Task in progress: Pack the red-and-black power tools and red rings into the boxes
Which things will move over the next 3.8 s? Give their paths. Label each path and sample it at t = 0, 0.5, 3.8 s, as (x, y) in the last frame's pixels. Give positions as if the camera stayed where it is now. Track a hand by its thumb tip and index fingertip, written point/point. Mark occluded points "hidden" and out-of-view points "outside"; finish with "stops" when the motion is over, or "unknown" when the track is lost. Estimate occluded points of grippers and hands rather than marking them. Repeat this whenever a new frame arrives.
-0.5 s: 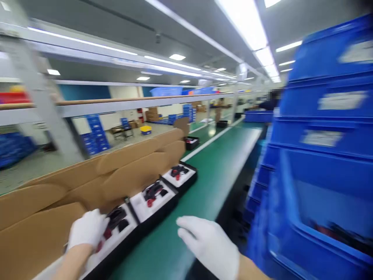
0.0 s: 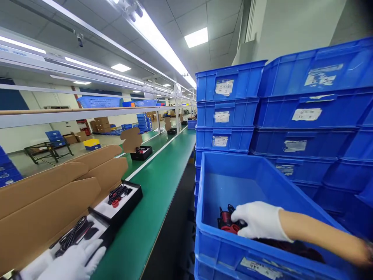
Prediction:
left hand: (103, 243)/(106, 244) (137, 252)/(141, 246) unknown
right hand: (242, 229)/(238, 224) (231, 239)/(232, 229) unknown

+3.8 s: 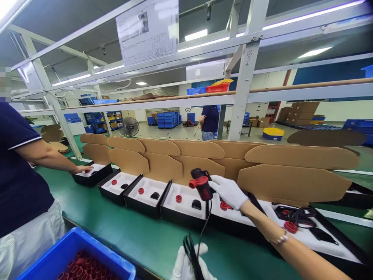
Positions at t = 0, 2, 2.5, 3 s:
red-and-black power tool: (202, 185) outside stops

